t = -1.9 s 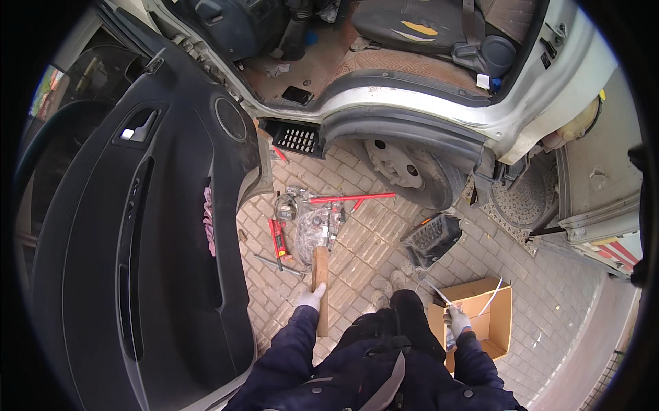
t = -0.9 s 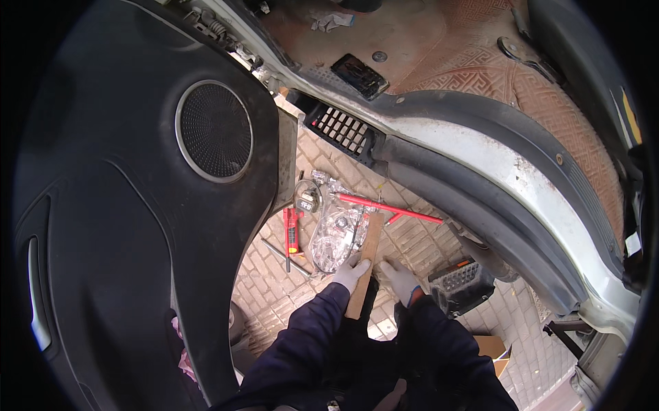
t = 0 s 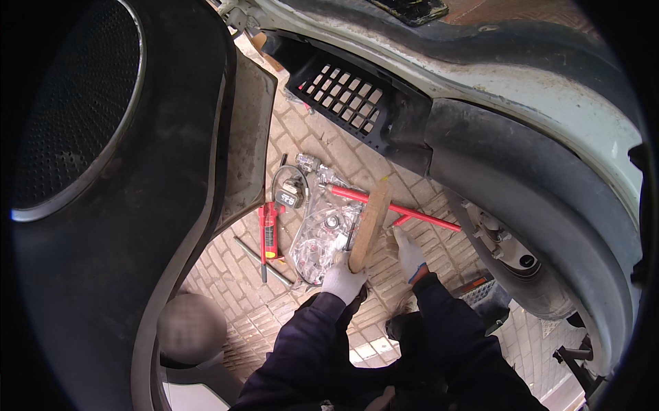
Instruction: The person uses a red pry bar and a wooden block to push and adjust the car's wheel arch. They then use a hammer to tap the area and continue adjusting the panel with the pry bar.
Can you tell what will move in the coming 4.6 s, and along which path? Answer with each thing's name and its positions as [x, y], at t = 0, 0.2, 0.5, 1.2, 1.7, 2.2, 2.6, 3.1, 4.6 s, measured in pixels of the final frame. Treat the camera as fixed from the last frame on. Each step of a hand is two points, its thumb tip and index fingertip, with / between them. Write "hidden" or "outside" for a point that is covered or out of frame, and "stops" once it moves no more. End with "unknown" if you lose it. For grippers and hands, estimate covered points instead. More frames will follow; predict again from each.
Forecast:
wooden block: [371, 226] [340, 198] [313, 182] [299, 200] [293, 209] [270, 206] [242, 218] [236, 215] [218, 278]
long red pry bar (hydraulic ram): [394, 209] [394, 209] [391, 204] [392, 204] [394, 202] [375, 224] [397, 248] [406, 252] [362, 244]
left hand: [366, 271]/[352, 256] [342, 242]/[327, 230] [319, 234]/[302, 219] [309, 250]/[290, 236] [305, 259]/[289, 246] [285, 251]/[271, 237] [268, 261]/[249, 246] [263, 259]/[247, 243] [240, 333]/[216, 316]
right hand: [396, 230]/[389, 234] [398, 213]/[391, 224] [390, 192]/[378, 201] [386, 193]/[378, 194] [390, 186]/[386, 194] [376, 207]/[372, 217] [370, 235]/[356, 236] [377, 245]/[364, 245] [377, 247]/[360, 229]

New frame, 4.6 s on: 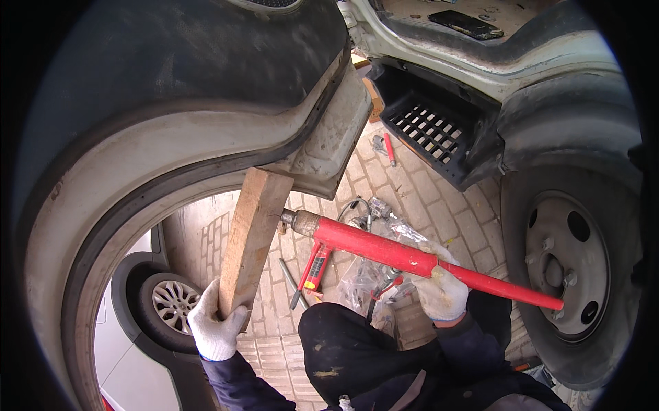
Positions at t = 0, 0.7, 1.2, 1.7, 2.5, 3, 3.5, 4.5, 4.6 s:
wooden block: [252, 241] [289, 236] [325, 181] [339, 177] [330, 179] [346, 168] [343, 166] [325, 163] [325, 163]
long red pry bar (hydraulic ram): [420, 263] [440, 235] [451, 217] [457, 212] [467, 226] [469, 247] [490, 256] [482, 279] [482, 279]
left hand: [241, 311]/[226, 281] [264, 299]/[252, 272] [310, 225]/[296, 204] [328, 212]/[310, 197] [320, 202]/[305, 187] [323, 208]/[309, 188] [321, 202]/[308, 184] [303, 207]/[294, 180] [302, 208]/[292, 181]
right hand: [437, 268]/[422, 247] [449, 234]/[437, 211] [459, 211]/[440, 194] [457, 205]/[442, 189] [445, 199]/[434, 181] [436, 219]/[425, 205] [457, 225]/[444, 210] [433, 248]/[421, 233] [431, 248]/[419, 233]

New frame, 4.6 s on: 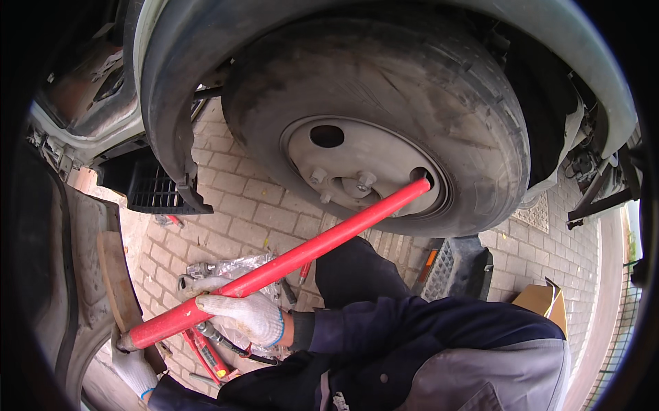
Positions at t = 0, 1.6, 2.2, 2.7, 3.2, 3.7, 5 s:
wooden block: [119, 288] [121, 275] [117, 274] [118, 274] [117, 272] [116, 272] [110, 267]
long red pry bar (hydraulic ram): [276, 268] [228, 251] [240, 241] [237, 247] [236, 248] [233, 247] [233, 238]
left hand: [137, 337]/[116, 322] [143, 313]/[123, 311] [138, 310]/[120, 309] [140, 311]/[121, 309] [139, 309]/[120, 309] [142, 308]/[127, 310] [130, 300]/[121, 304]
right hand: [202, 296]/[191, 289] [232, 240]/[212, 236] [241, 231]/[223, 228] [242, 235]/[223, 231] [243, 236]/[222, 233] [239, 230]/[219, 231] [229, 230]/[212, 226]

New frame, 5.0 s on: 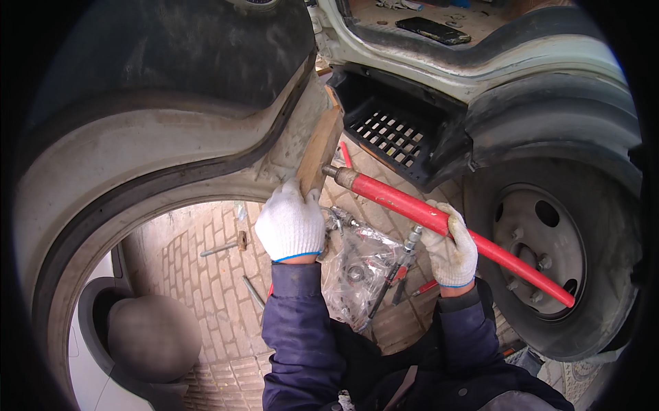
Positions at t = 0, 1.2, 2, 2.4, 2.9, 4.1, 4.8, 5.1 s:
wooden block: [319, 152] [308, 159] [319, 155] [318, 156] [311, 166] [311, 174] [273, 211] [258, 208]
long red pry bar (hydraulic ram): [451, 226] [465, 246] [450, 228] [450, 228] [447, 225] [453, 237] [445, 251] [452, 248]
truck door with black inner panel: [160, 98] [160, 98] [160, 98] [160, 98] [160, 98] [139, 94] [152, 82] [150, 89]
left hand: [311, 192]/[296, 186] [292, 187]/[277, 179] [309, 194]/[290, 186] [310, 196]/[290, 186] [303, 205]/[282, 183] [280, 198]/[276, 190] [239, 216]/[247, 190] [219, 206]/[229, 184]
right hand: [455, 219]/[440, 204] [432, 220]/[423, 206] [453, 221]/[439, 206] [455, 219]/[437, 204] [456, 219]/[438, 204] [449, 226]/[434, 210] [430, 242]/[417, 227] [436, 238]/[426, 222]

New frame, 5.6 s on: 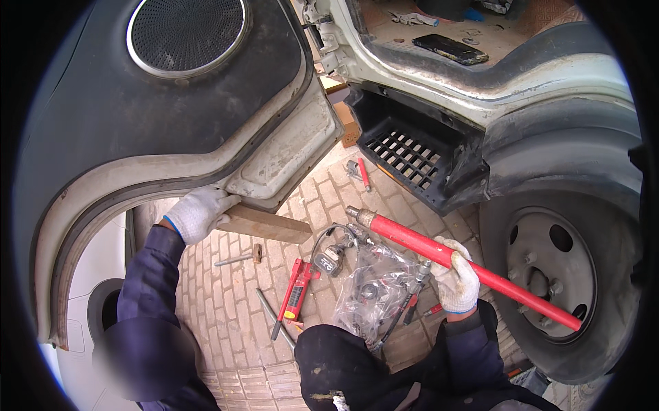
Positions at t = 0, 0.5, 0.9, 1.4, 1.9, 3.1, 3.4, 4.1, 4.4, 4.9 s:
wooden block: [263, 224] [262, 222] [281, 221] [278, 212] [302, 196] [279, 173] [280, 173] [285, 173] [286, 167] [291, 169]
long red pry bar (hydraulic ram): [463, 264] [461, 272] [450, 283] [420, 260] [427, 253] [408, 227] [413, 225] stops
truck door with black inner panel: [165, 118] [214, 102] [228, 98] [228, 98] [228, 98] [152, 130] [141, 129] [135, 133] [138, 126] [167, 116]
left hand: [227, 219]/[236, 198] [217, 215]/[229, 193] [225, 235]/[225, 213] [223, 233]/[223, 217] [247, 204]/[251, 190] [239, 209]/[234, 197] [253, 205]/[236, 185] [263, 206]/[253, 176] [266, 208]/[259, 177] [270, 210]/[268, 175]
right hand: [456, 256]/[449, 240] [429, 253]/[418, 240] [399, 258]/[389, 247] [354, 247]/[348, 237] [366, 237]/[366, 217] [413, 216]/[398, 207] [409, 212]/[395, 203] [411, 206]/[397, 203] [416, 208]/[406, 203] [416, 213]/[407, 208]

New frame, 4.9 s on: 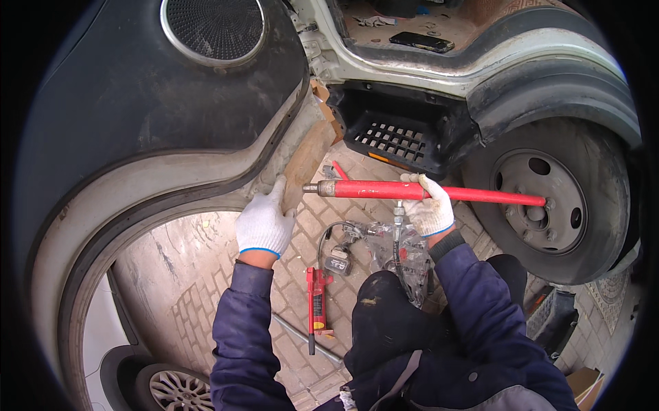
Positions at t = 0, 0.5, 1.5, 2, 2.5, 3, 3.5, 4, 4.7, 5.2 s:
wooden block: [305, 166] [305, 167] [309, 171] [311, 176] [310, 178] [310, 176] [308, 177] [307, 178] [302, 188] [303, 185]
left hand: [291, 212]/[282, 177] [288, 218]/[280, 179] [289, 220]/[282, 181] [299, 228]/[290, 191] [295, 224]/[284, 194] [297, 224]/[281, 198] [293, 227]/[277, 202] [293, 226]/[276, 199] [295, 206]/[315, 199] [284, 194]/[312, 184]
right hand: [425, 178]/[415, 177] [423, 186]/[414, 180] [425, 189]/[416, 184] [423, 194]/[414, 189] [425, 196]/[416, 192] [425, 196]/[415, 191] [427, 196]/[417, 192] [424, 198]/[413, 193] [425, 197]/[413, 195] [427, 193]/[415, 189]

